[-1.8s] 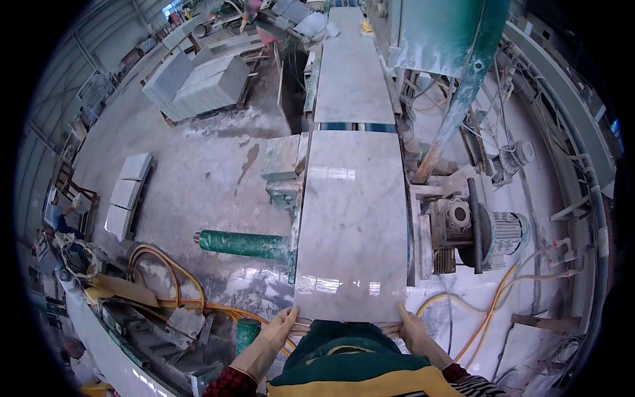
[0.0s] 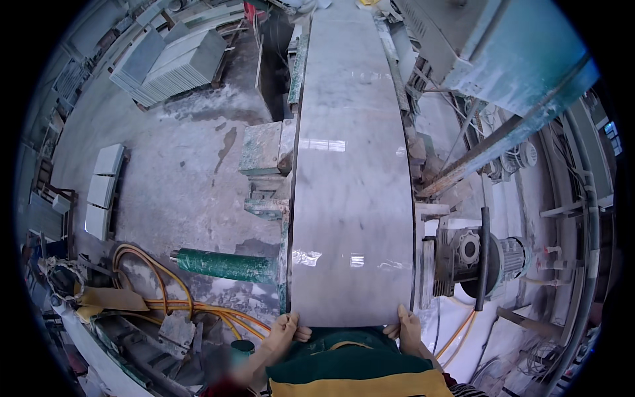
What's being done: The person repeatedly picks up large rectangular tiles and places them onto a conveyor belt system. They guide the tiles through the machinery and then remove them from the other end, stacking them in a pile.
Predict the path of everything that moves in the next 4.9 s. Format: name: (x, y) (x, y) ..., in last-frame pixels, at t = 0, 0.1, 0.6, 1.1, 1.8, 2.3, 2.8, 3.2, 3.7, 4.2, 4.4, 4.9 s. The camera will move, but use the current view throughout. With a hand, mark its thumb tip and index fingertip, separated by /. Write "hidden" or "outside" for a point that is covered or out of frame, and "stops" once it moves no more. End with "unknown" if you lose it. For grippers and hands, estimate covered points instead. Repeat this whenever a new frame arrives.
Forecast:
large white marble tile: (353, 218) (353, 213) (351, 208) (335, 237) (349, 242) (354, 253) (350, 225) (358, 226) (356, 238) (335, 237) stops
left hand: (294, 314)/(297, 327) (295, 315)/(297, 329) (298, 308)/(302, 318) (254, 295)/(268, 300) (241, 362)/(253, 357) outside outside outside outside outside outside outside
right hand: (402, 305)/(390, 317) (403, 305)/(390, 319) (404, 298)/(392, 310) (388, 293)/(390, 290) (407, 258)/(404, 243) (357, 279)/(354, 268) (320, 264)/(316, 249) (283, 266)/(284, 263) (392, 254)/(390, 242) (396, 324)/(396, 316) (394, 342)/(395, 330) (337, 363)/(336, 351)

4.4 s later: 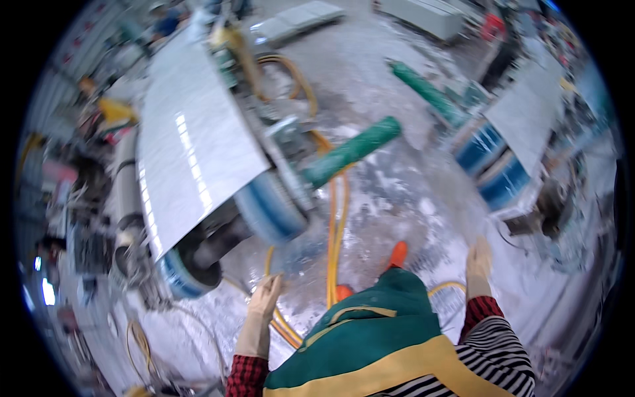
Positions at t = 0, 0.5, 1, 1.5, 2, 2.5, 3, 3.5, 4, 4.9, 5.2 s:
large white marble tile: (201, 191) (201, 191) (205, 186) (207, 187) (195, 166) (197, 170) (199, 175) (177, 199) (208, 178) (213, 164) (213, 169)
left hand: (277, 279)/(278, 277) (229, 253)/(209, 236) (220, 236)/(201, 210) (205, 224)/(206, 200) (167, 210)/(179, 184) (167, 214)/(179, 187) (173, 220)/(182, 192) (192, 208)/(195, 197) (179, 260)/(177, 256) stops
right hand: (472, 245)/(479, 235) (417, 226)/(422, 218) (377, 215)/(380, 209) (397, 251)/(401, 253) (385, 240)/(388, 241) (389, 231)/(391, 233) (354, 200)/(353, 200) (203, 191)/(208, 199) (219, 165)/(225, 167) (213, 143)/(219, 145) (218, 150)/(224, 150)

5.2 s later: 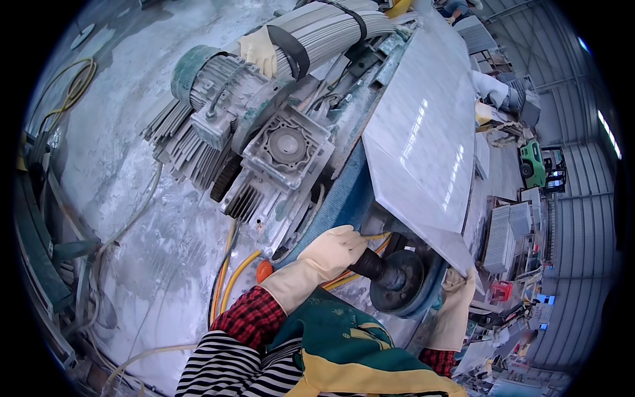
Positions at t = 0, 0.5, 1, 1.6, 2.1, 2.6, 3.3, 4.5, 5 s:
large white marble tile: (417, 206) (403, 223) (374, 252) (366, 254) (376, 264) (375, 259) (373, 262) (443, 350) (430, 357)
left hand: (356, 258)/(362, 248) (368, 237)/(361, 212) (315, 278)/(311, 260) (293, 288)/(292, 280) (313, 259)/(308, 251) (368, 196)/(353, 186) (367, 218)/(354, 200) (451, 325)/(438, 319) (439, 334)/(429, 324)
right hand: (469, 266)/(463, 261) (435, 274)/(427, 269) (396, 306)/(386, 299) (378, 310)/(361, 307) (361, 302)/(344, 299) (346, 293)/(330, 287) (364, 307)/(346, 305) (444, 367)/(440, 364) (425, 376)/(423, 373)

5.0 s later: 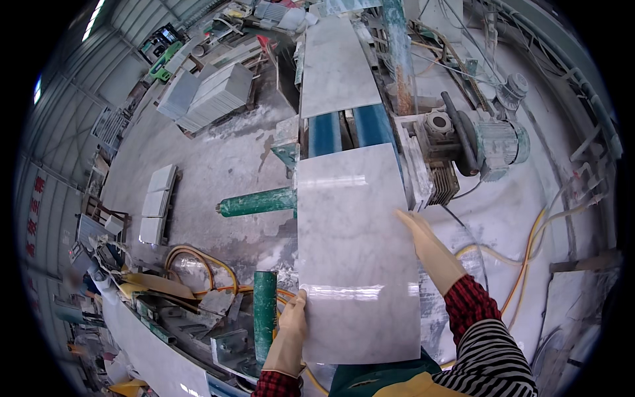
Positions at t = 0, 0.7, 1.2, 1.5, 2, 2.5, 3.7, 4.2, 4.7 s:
large white marble tile: (357, 248) (342, 234) (338, 196) (339, 183) (339, 178) (344, 177) (321, 196) (331, 186) (345, 165)
left hand: (301, 292)/(303, 296) (306, 271)/(313, 280) (303, 228)/(313, 239) (303, 216)/(312, 227) (309, 211)/(312, 221) (307, 206)/(310, 217) (230, 391)/(220, 391) (235, 392)/(227, 391) (237, 390)/(229, 389)
right hand: (401, 222)/(399, 215) (417, 301)/(408, 310) (412, 250)/(412, 262) (410, 236)/(407, 248) (410, 231)/(406, 243) (409, 225)/(405, 238) (349, 243)/(344, 234) (315, 226)/(315, 224) (429, 212)/(426, 207)

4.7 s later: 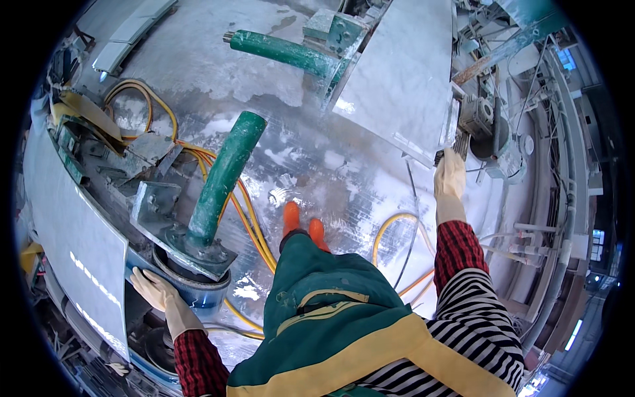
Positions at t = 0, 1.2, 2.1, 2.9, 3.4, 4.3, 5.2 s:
large white marble tile: (407, 74) (383, 65) stops
left hand: (145, 270)/(134, 268) (169, 283)/(164, 274) (185, 372)/(184, 369) (147, 353)/(134, 350) (137, 339)/(125, 337) (141, 347)/(130, 343) (144, 347)/(132, 345)
right hand: (447, 158)/(446, 153) (289, 213)/(292, 208) (161, 298)/(147, 285) (172, 279)/(156, 262) (168, 268)/(165, 259) (138, 259)/(126, 251) (139, 261)/(128, 252)

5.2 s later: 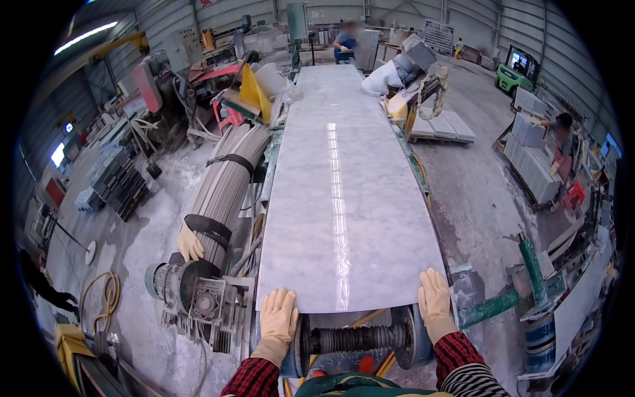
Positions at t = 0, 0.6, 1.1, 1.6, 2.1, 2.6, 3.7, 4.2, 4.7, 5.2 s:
left hand: (297, 310)/(292, 294) (296, 313)/(292, 298) (295, 313)/(291, 301) (299, 314)/(294, 300) (299, 317)/(295, 302) (297, 321)/(292, 305) (297, 325)/(293, 309) (297, 326)/(292, 310) stops
right hand: (422, 288)/(425, 275) (423, 291)/(425, 278) (423, 287)/(424, 274) (421, 292)/(422, 278) (430, 288)/(432, 276) (427, 298)/(428, 286) (428, 300)/(429, 290) (428, 302)/(430, 291) stops

